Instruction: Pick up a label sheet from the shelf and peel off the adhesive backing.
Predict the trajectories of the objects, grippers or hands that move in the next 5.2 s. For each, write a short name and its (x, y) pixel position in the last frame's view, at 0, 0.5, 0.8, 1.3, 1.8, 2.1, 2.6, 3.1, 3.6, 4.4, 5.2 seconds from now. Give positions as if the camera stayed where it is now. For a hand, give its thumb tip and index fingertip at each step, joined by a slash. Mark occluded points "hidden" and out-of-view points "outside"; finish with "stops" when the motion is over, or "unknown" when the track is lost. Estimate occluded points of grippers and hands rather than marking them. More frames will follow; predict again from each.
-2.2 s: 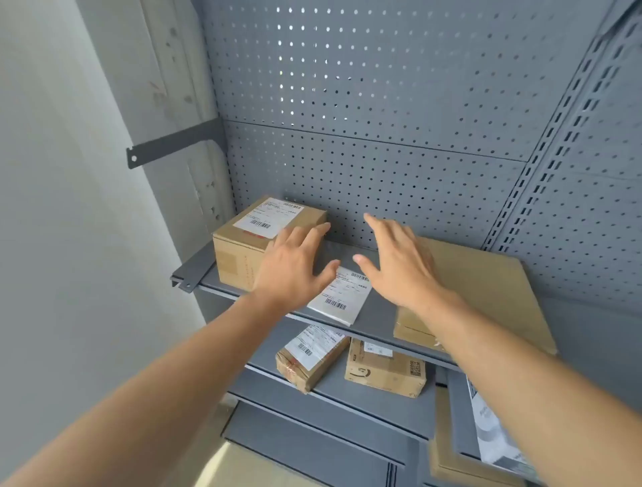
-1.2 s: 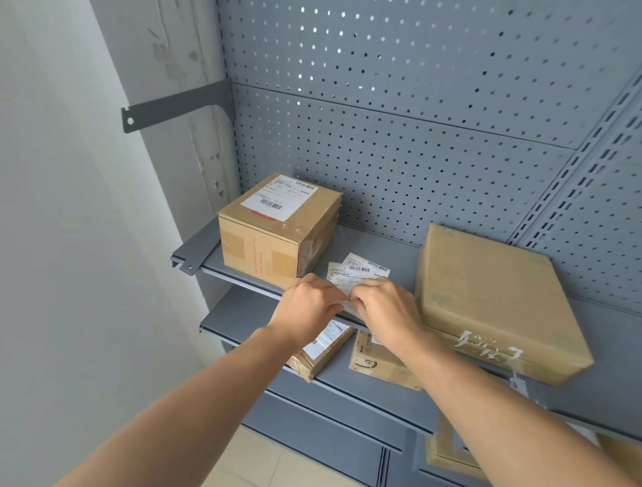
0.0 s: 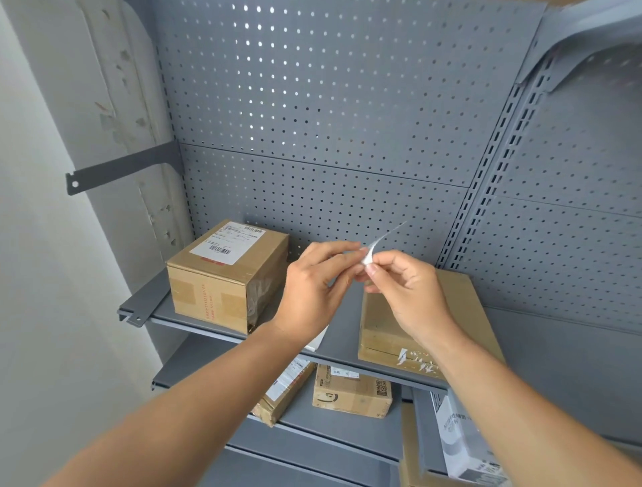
white printed shipping label: (381, 241) (382, 240) (385, 241) (396, 251) (383, 250) (376, 250) (358, 250) (358, 245) (372, 248) (394, 239) (417, 235)
translucent white label backing paper: hidden hidden hidden hidden (366, 267) (366, 270) (369, 262) (393, 253) (425, 257) (451, 253) (490, 238)
left hand: (355, 264)/(358, 249) (349, 261)/(354, 248) (351, 263)/(355, 249) (361, 268)/(362, 261) (345, 259)/(346, 259) (336, 259)/(338, 258) (316, 247)/(320, 250) (320, 229)/(319, 232) (331, 227)/(328, 230) (353, 217)/(352, 219) (369, 213)/(366, 216)
right hand: (368, 270)/(362, 267) (371, 266)/(365, 262) (370, 265)/(365, 263) (366, 274)/(363, 271) (377, 273)/(376, 274) (384, 277)/(382, 275) (397, 280)/(395, 278) (425, 267)/(427, 267) (467, 271)/(470, 272) (495, 256)/(498, 258) (551, 243)/(557, 248)

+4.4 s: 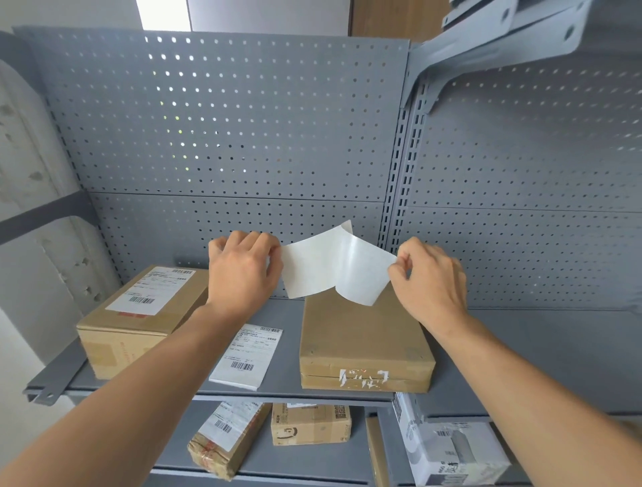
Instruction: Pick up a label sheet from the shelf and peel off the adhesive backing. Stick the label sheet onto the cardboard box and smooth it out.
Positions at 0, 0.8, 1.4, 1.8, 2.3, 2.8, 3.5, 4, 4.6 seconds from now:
white printed shipping label: (313, 263) (334, 256) (335, 251) (329, 246) (380, 265) (391, 253) (411, 250) (405, 257) (384, 248)
translucent white label backing paper: (364, 269) (399, 249) (424, 258) (456, 283) (455, 337) hidden hidden hidden hidden
left hand: (266, 249)/(267, 250) (281, 242)/(280, 246) (277, 241)/(276, 242) (296, 240)/(294, 241) (342, 252)/(337, 253) (354, 245)/(350, 246) (405, 245)/(390, 255) (380, 257)/(377, 242) (363, 241)/(359, 248)
right hand: (402, 266)/(404, 268) (447, 247)/(453, 250) (482, 263)/(486, 267) (492, 285)/(496, 290) (467, 330)/(468, 333) (458, 282)/(455, 266) (417, 226)/(407, 253) (425, 249)/(422, 260) (410, 249)/(405, 243)

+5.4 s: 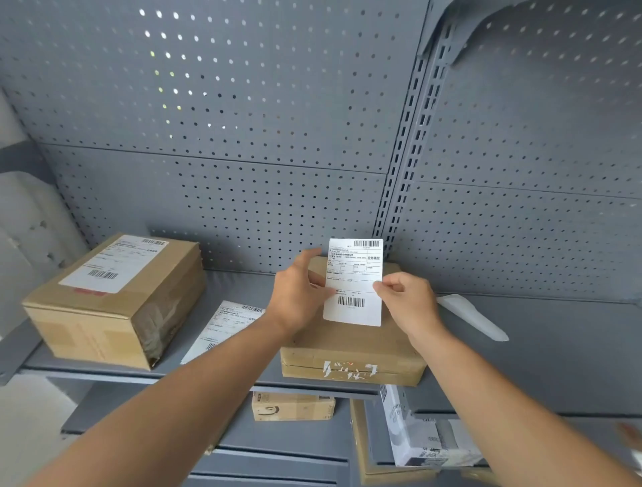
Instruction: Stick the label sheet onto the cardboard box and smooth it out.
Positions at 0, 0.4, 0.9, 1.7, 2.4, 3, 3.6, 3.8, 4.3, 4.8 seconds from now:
white printed shipping label: (354, 281) (351, 286) (354, 286) (351, 290) (350, 296) stops
left hand: (332, 289)/(324, 250) (331, 298)/(325, 261) (331, 300)/(331, 267) (331, 304)/(328, 296) (337, 300)/(327, 284) (323, 297)/(324, 284) (328, 299)/(327, 280) (346, 293)/(325, 271) (335, 290)/(324, 280) (310, 297)/(319, 283)
right hand: (376, 283)/(376, 284) (372, 288)/(374, 288) (374, 292)/(376, 292) (367, 305)/(373, 300) (370, 296)/(390, 282) (368, 305)/(385, 291) (373, 301)/(381, 291) (351, 297)/(376, 288) (364, 294)/(375, 290) (390, 295)/(382, 282)

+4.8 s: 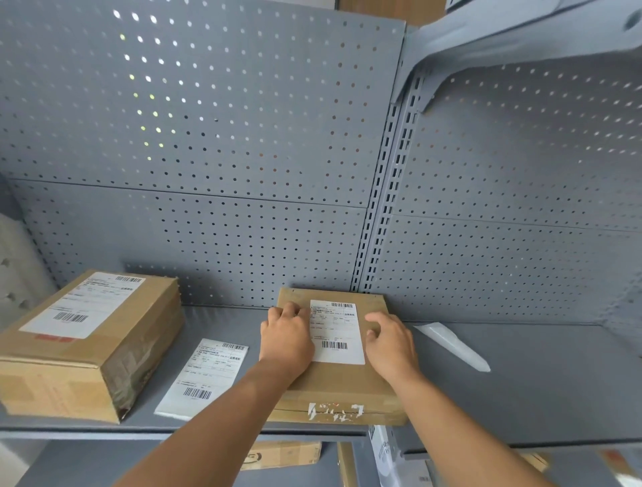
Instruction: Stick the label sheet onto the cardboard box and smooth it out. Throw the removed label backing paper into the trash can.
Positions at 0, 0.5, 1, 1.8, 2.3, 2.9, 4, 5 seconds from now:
white printed shipping label: (336, 331) (335, 332) (336, 332) (336, 333) (336, 333) (335, 335) (344, 343) (344, 343)
left hand: (295, 333)/(303, 318) (331, 321)/(309, 303) (337, 323)/(308, 301) (331, 305)/(314, 297) (319, 303)/(310, 298) (337, 293)/(318, 285) (393, 287)/(397, 268) (441, 343)/(433, 316)
right hand: (374, 329)/(366, 316) (336, 321)/(359, 302) (339, 320)/(364, 297) (346, 307)/(358, 303) (344, 307)/(362, 302) (337, 296)/(360, 293) (413, 304)/(426, 289) (470, 357)/(472, 349)

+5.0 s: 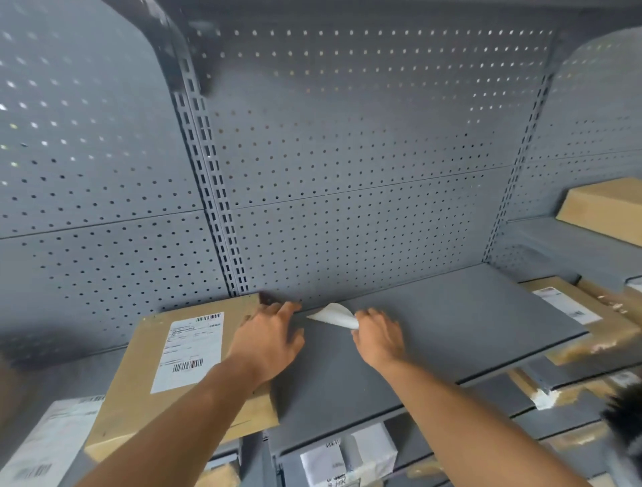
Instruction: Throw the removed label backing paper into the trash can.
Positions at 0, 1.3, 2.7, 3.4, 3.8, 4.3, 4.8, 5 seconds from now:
translucent white label backing paper: (339, 317) outside outside outside outside outside hidden hidden
left hand: (301, 328)/(296, 302) outside/(522, 417) outside outside outside outside (219, 305)/(218, 232) (95, 313)/(90, 244)
right hand: (355, 329)/(359, 320) outside outside outside outside outside (274, 307)/(303, 241) (146, 315)/(176, 244)

